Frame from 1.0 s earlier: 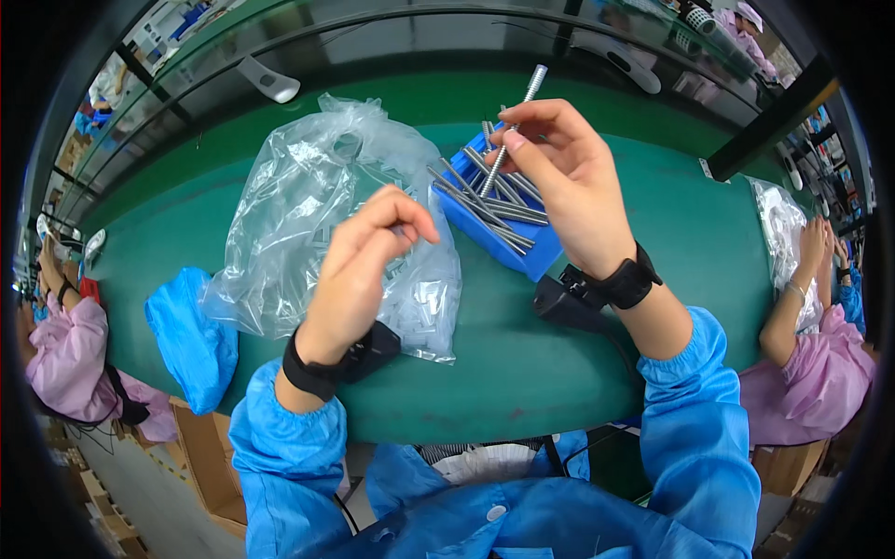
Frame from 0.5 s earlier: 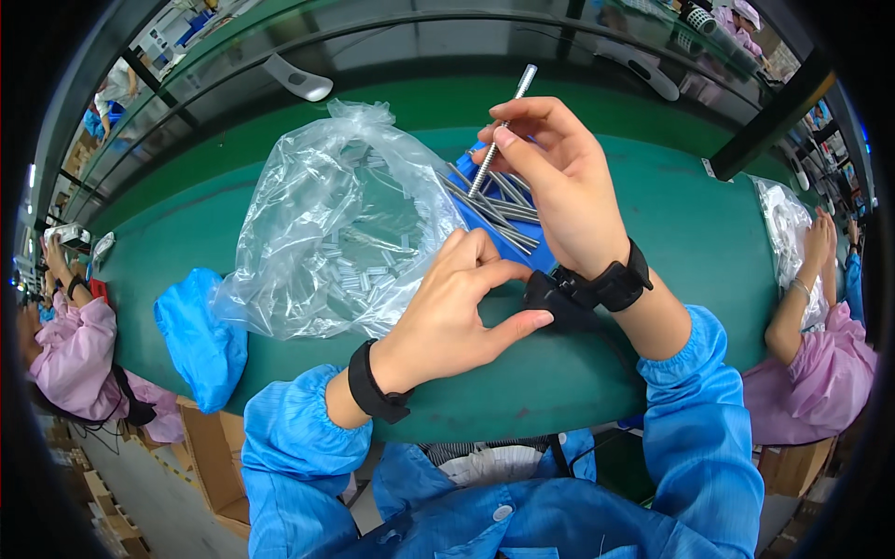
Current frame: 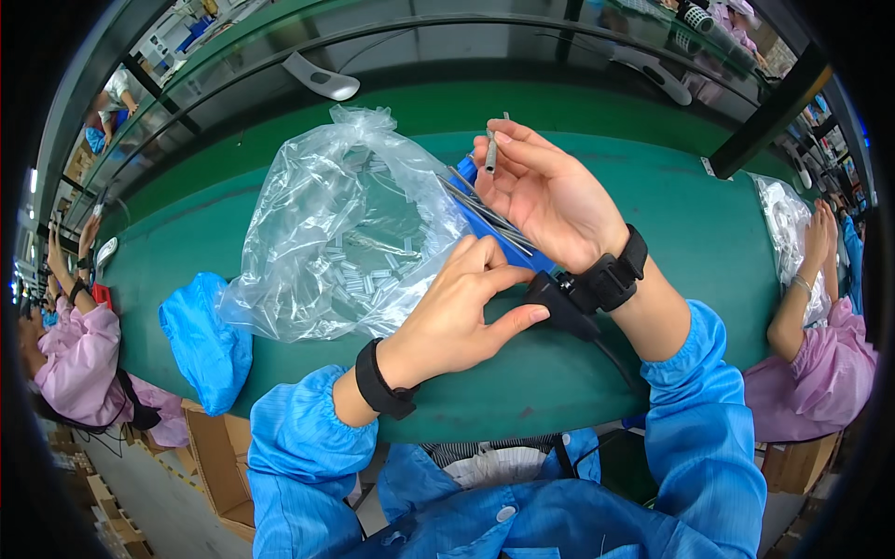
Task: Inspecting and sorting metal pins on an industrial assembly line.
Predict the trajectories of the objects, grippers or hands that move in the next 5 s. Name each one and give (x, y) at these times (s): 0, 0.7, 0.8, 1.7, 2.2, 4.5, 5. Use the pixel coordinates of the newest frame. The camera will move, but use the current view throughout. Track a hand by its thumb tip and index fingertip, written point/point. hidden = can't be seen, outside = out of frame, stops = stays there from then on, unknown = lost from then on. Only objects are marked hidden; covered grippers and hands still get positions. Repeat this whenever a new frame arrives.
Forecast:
coiled metal spring pin: (492, 148) (511, 164) (511, 172) (487, 205) (515, 156) (494, 184) (490, 194)
left hand: (536, 320)/(529, 282) (429, 227)/(452, 194) (432, 220)/(442, 182) (405, 210)/(402, 185) (409, 214)/(399, 196) (416, 216)/(407, 184) (415, 214)/(410, 183)
right hand: (510, 131)/(498, 125) (518, 168)/(507, 151) (514, 178)/(503, 160) (501, 215)/(480, 195) (519, 172)/(504, 143) (503, 196)/(510, 188) (507, 204)/(516, 192)

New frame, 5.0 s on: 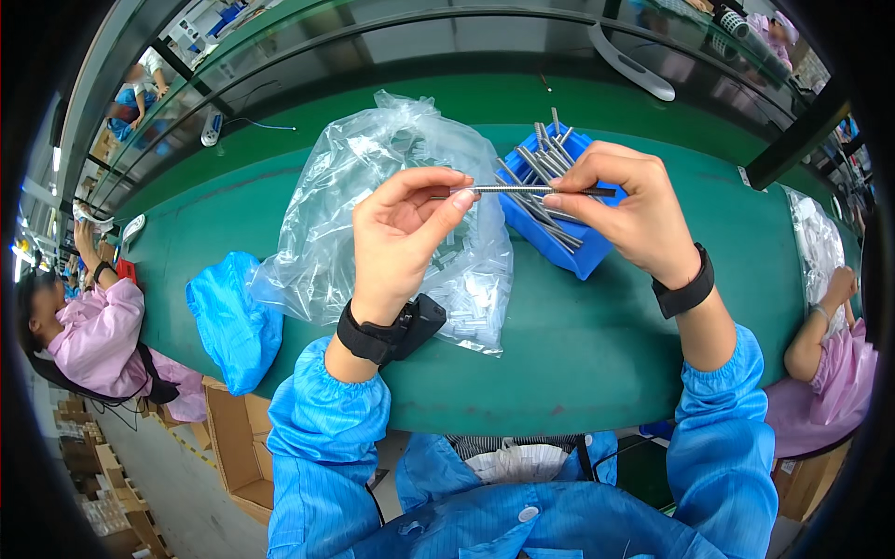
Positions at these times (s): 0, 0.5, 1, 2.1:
coiled metal spring pin: (540, 189) (541, 193) (535, 203) (534, 213)
right hand: (556, 200)/(565, 189) (554, 202)/(564, 189) (546, 209)/(555, 213) (541, 225)/(551, 219)

